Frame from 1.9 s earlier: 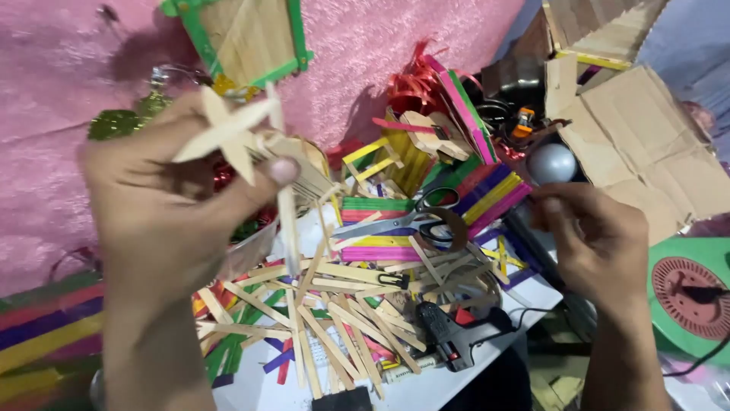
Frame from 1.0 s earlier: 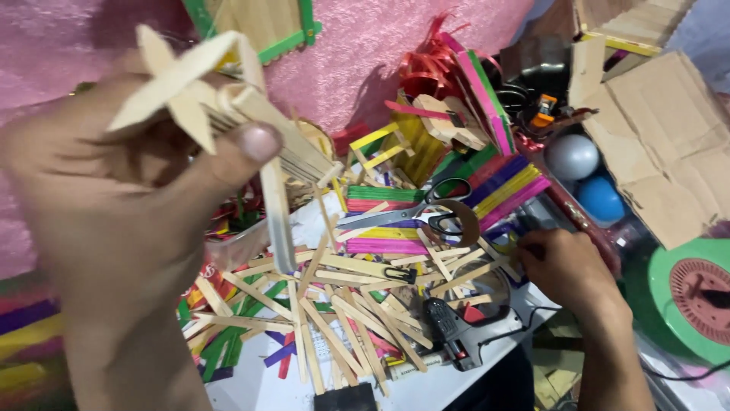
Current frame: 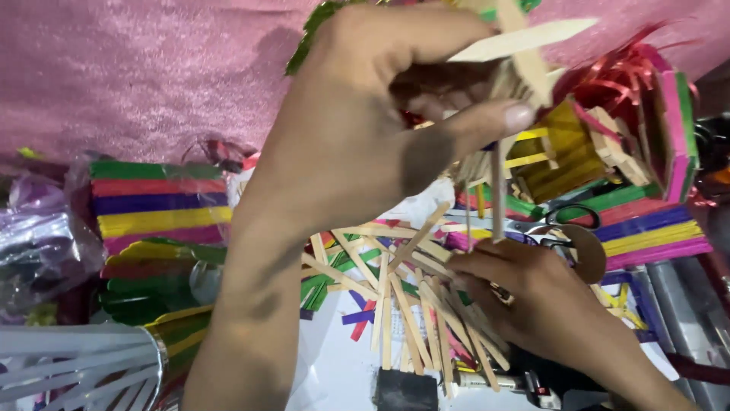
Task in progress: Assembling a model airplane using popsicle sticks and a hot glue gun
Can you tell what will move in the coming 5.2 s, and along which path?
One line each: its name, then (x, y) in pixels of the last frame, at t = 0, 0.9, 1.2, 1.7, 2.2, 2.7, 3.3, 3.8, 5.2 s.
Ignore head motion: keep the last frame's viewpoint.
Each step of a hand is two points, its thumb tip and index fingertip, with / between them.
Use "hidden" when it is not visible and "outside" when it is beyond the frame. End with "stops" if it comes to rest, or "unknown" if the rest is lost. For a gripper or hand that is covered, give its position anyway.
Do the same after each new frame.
popsicle stick model airplane: (502, 114) (531, 107) (543, 140) (551, 276) (515, 256) (500, 208) (469, 188) (493, 190) (545, 166)
short purple stick piece: (358, 317) (358, 317) (358, 317) (358, 317) (358, 311) (353, 308) (551, 228) (549, 304) (546, 265)
left hand: (536, 108)/(512, 114) (520, 77)/(507, 51) (503, 105)/(524, 55) (500, 253)/(551, 205) (465, 222)/(509, 188) (449, 163)/(486, 110) (408, 145)/(451, 101) (427, 146)/outside (485, 128)/(535, 52)
right hand: (465, 281)/(448, 266) (365, 324)/(358, 323) (371, 319)/(368, 315) (370, 319)/(371, 319) (373, 320)/(379, 322) (376, 309)/(368, 312) (556, 263)/(570, 276) (587, 352)/(579, 346) (594, 254)/(631, 227)

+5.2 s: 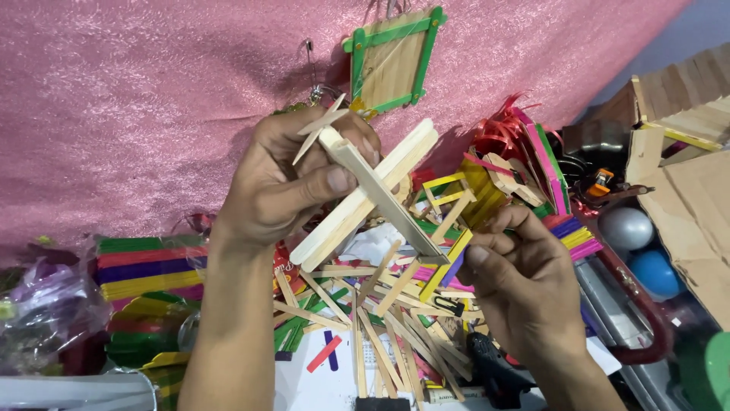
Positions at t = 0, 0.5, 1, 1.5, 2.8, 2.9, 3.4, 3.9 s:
popsicle stick model airplane: (379, 194) (386, 189) (390, 191) (394, 187) (376, 134) (385, 141) (416, 180) (391, 134)
short purple stick piece: (453, 269) (453, 259) (455, 258) (458, 258) (453, 204) (460, 215) (473, 271) hidden
left hand: (349, 179)/(352, 144) (358, 181)/(359, 138) (362, 181)/(368, 152) (366, 176)/(369, 147) (328, 111)/(342, 93) (339, 117)/(355, 102) (388, 151)/(403, 131) (355, 118)/(364, 97)
right hand: (473, 254)/(492, 232) (471, 247)/(492, 233) (473, 245)/(492, 237) (473, 246)/(493, 240) (558, 267)/(576, 237) (547, 260)/(566, 238) (487, 273)/(485, 254) (480, 364)/(475, 355)

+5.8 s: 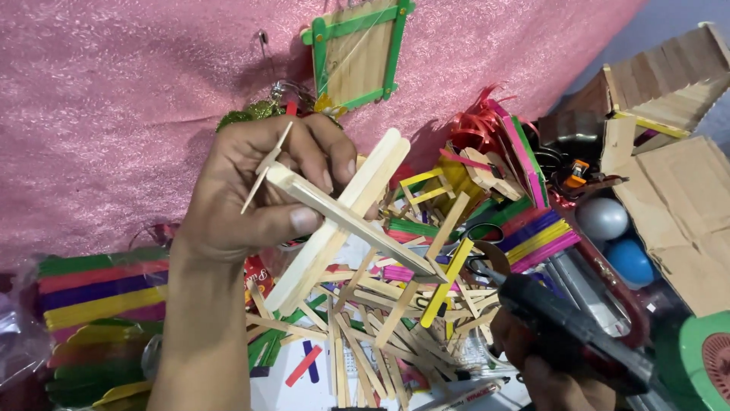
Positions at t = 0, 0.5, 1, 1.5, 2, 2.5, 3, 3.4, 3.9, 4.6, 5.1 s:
popsicle stick model airplane: (348, 221) (370, 237) (367, 234) (359, 232) (343, 230) (337, 169) (345, 171) (348, 197) (362, 228) (366, 227) (369, 227)
short purple stick piece: hidden hidden hidden hidden hidden (362, 410) outside (402, 385) (511, 305) (510, 303) (504, 295)
black hot glue gun: hidden hidden (535, 349) (518, 367) (528, 325) (486, 343) (478, 344) stops
left hand: (314, 219)/(322, 190) (340, 237)/(349, 205) (340, 232)/(348, 203) (329, 230)/(337, 202) (308, 224)/(316, 198) (305, 167)/(305, 142) (316, 165)/(311, 141) (320, 194)/(321, 170) (332, 227)/(340, 199) (336, 227)/(340, 198) (343, 230)/(346, 200)

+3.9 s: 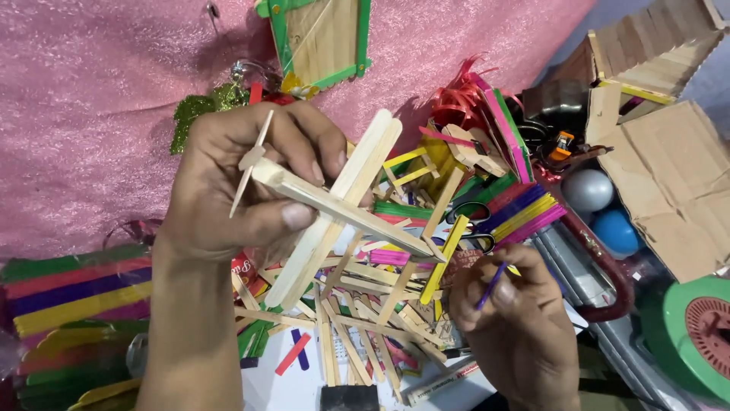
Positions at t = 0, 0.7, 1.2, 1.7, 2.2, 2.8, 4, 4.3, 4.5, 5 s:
popsicle stick model airplane: (340, 211) (343, 209) (347, 209) (360, 218) (361, 219) (363, 218) (359, 221) (344, 219) (337, 216) (321, 190)
short purple stick piece: (492, 285) (491, 283) (485, 274) (464, 275) (453, 270) (457, 269) (442, 264) (430, 262) (420, 258) (399, 225)
left hand: (307, 212)/(314, 182) (311, 211)/(314, 180) (319, 214)/(321, 182) (327, 221)/(332, 190) (330, 224)/(337, 193) (333, 224)/(338, 192) (330, 227)/(333, 198) (314, 225)/(322, 195) (306, 222)/(313, 192) (285, 193)/(292, 170)
right hand: (494, 293)/(496, 259) (514, 280)/(511, 277) (500, 271)/(493, 262) (482, 269)/(467, 253) (473, 263)/(448, 249) (472, 260)/(453, 252) (469, 249)/(457, 246) (469, 247)/(455, 239) (465, 248)/(451, 240) (448, 222)/(443, 224)

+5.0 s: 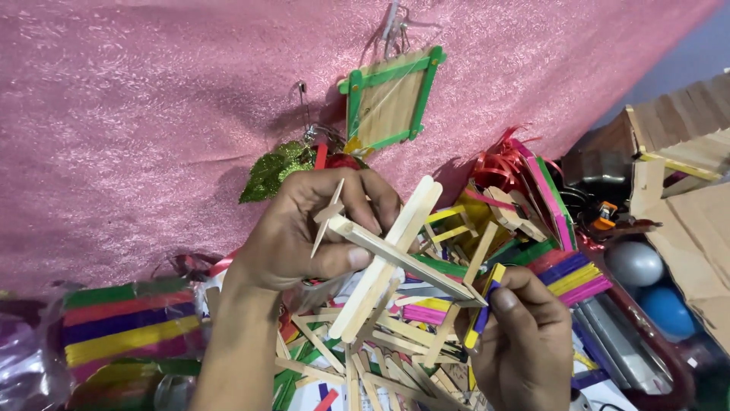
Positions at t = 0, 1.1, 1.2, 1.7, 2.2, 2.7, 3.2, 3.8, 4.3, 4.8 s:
popsicle stick model airplane: (395, 257) (399, 242) (397, 246) (385, 245) (400, 265) (401, 268) (403, 254) (427, 253) (425, 252) (438, 249)
short purple stick piece: (486, 307) (470, 288) (472, 287) (474, 279) (485, 341) (457, 374) (467, 346) (483, 348) (477, 347) hidden
left hand: (362, 258)/(367, 235) (367, 248)/(362, 230) (369, 255)/(364, 234) (354, 248)/(352, 231) (368, 252)/(373, 238) (373, 242)/(390, 239) (374, 225)/(406, 217) (402, 228)/(398, 227) (402, 227)/(395, 217) (417, 240)/(397, 230)
right hand: (500, 290)/(493, 290) (475, 288)/(467, 286) (477, 287)/(469, 282) (482, 300)/(482, 273) (473, 361)/(491, 345) (461, 385)/(468, 365) (496, 352)/(525, 336) (492, 334)/(491, 345) (480, 337)/(485, 342) (557, 333)/(545, 309)

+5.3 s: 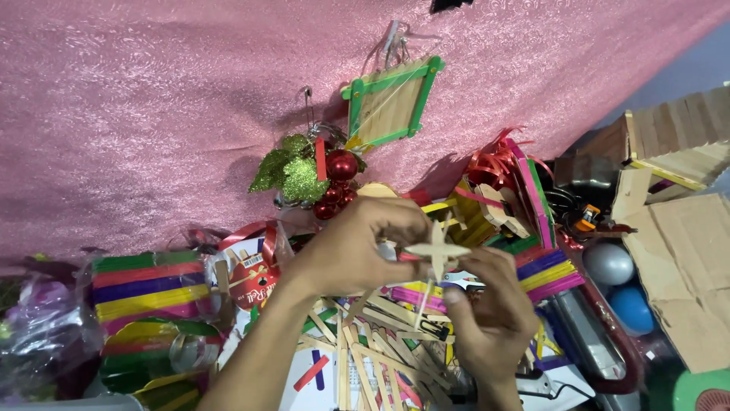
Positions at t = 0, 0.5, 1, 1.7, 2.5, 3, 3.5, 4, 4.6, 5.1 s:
popsicle stick model airplane: (438, 260) (458, 275) (464, 275) (467, 278) (497, 301) (516, 305) (509, 313) (508, 315) (493, 297) (482, 267)
left hand: (432, 278)/(431, 258) (435, 293)/(450, 243) (453, 280)/(454, 260) (446, 252)/(445, 251) (442, 276)/(453, 261) (425, 249)/(407, 256) (457, 295)/(461, 284) (460, 297)/(455, 296) (461, 283)/(465, 244) (466, 265)/(462, 230)
right hand: (448, 287)/(458, 262) (458, 277)/(460, 266) (458, 275)/(461, 268) (465, 281)/(466, 276) (523, 312)/(497, 270) (528, 316)/(514, 277) (524, 318)/(502, 278) (521, 306)/(498, 280) (514, 308)/(500, 260) (485, 273)/(495, 253)

